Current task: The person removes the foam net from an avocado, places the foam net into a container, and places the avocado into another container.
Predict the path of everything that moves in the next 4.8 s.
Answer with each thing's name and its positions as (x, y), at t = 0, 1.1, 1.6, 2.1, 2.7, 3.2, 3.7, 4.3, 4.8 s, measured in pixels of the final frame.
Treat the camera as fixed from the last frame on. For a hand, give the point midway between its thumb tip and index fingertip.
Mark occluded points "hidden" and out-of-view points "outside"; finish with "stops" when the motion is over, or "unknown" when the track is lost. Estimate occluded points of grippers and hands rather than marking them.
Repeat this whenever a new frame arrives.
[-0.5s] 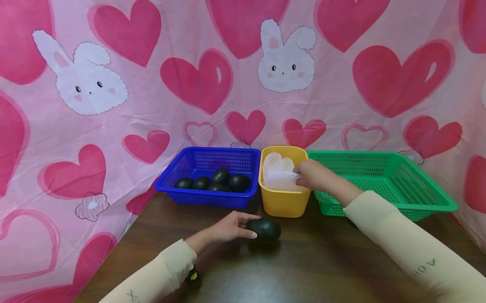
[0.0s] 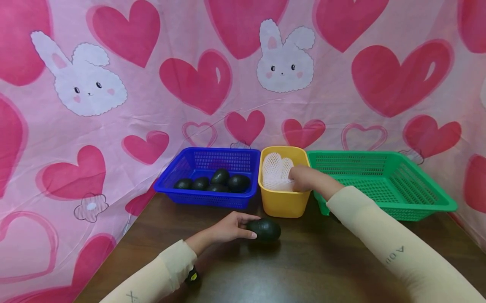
dark green avocado: (264, 229) (264, 229) (262, 227) (253, 211) (236, 182) (228, 172) (227, 175) (230, 183) (231, 185)
left hand: (260, 231) (260, 232) (258, 228) (248, 212) (229, 182) (222, 173) (223, 175) (227, 181) (231, 184)
right hand: (294, 188) (296, 188) (299, 187) (297, 173) (278, 181) (258, 192) (249, 205) (247, 200) (246, 198)

